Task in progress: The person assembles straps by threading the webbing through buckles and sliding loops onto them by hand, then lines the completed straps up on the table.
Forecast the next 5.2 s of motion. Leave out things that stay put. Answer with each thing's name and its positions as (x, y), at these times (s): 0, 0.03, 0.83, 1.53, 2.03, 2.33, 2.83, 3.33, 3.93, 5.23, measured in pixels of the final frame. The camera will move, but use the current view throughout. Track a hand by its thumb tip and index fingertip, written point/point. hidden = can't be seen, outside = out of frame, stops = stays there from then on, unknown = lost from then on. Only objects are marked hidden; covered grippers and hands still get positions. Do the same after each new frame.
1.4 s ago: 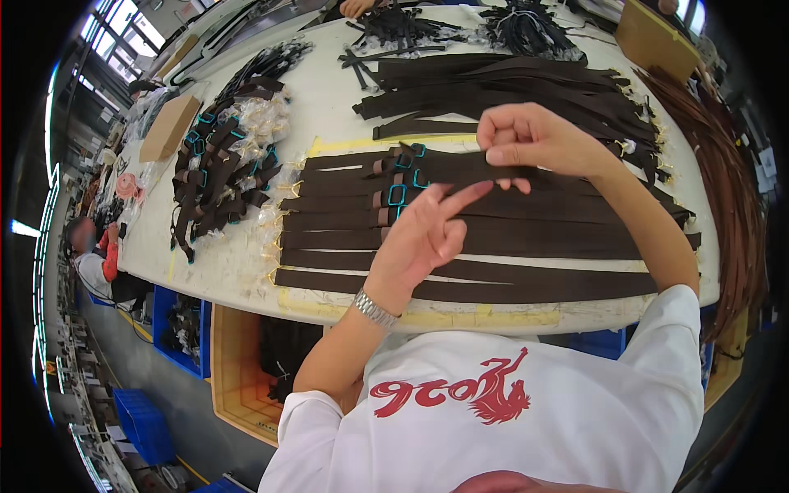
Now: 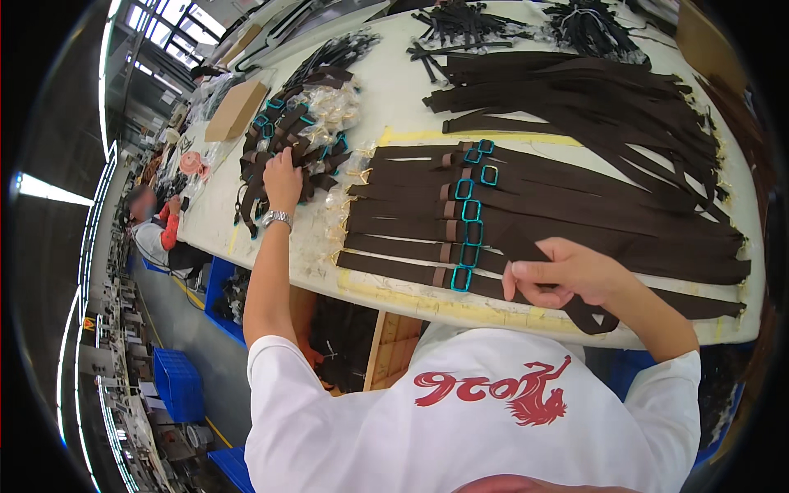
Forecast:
long dark brown webbing strap: (589, 323) (590, 326) (564, 300) (566, 332) (568, 343) (596, 325) (600, 326) (613, 335) (601, 354) (597, 345)
short brown strap with teal buckle and wrapped clasp: hidden hidden (429, 203) (448, 248) (448, 262) (453, 262) (461, 266) (461, 272) (451, 304) (454, 283)
left hand: (296, 161)/(290, 151) (296, 161)/(291, 153) (385, 167)/(401, 163) (385, 226)/(412, 240) (489, 301)/(504, 252) (495, 303)/(509, 258) (505, 320)/(522, 272) (496, 324)/(507, 279) (486, 378)/(508, 333) (480, 373)/(497, 319)
right hand: (515, 269)/(517, 300) (515, 275)/(517, 305) (493, 188)/(456, 215) (512, 236)/(492, 258) (512, 253)/(505, 279) (518, 271)/(514, 276) (520, 282)/(518, 290) (537, 309)/(523, 338) (509, 359)/(510, 387) (498, 349)/(485, 314)

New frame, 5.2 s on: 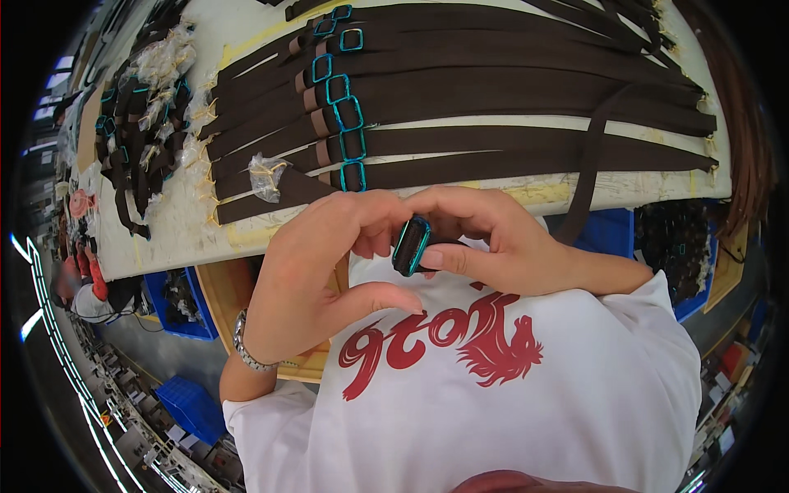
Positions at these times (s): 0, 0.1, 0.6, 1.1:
long dark brown webbing strap: (572, 224) (570, 227) (571, 213) (660, 118)
short brown strap with teal buckle and wrapped clasp: (327, 195) (338, 200) (337, 203) (538, 58)
left hand: (415, 304)/(408, 225) (418, 305)/(391, 245) (399, 266)/(378, 254) unknown
right hand: (427, 264)/(391, 220) (427, 269)/(399, 230) (435, 270)/(422, 233) (507, 79)/outside

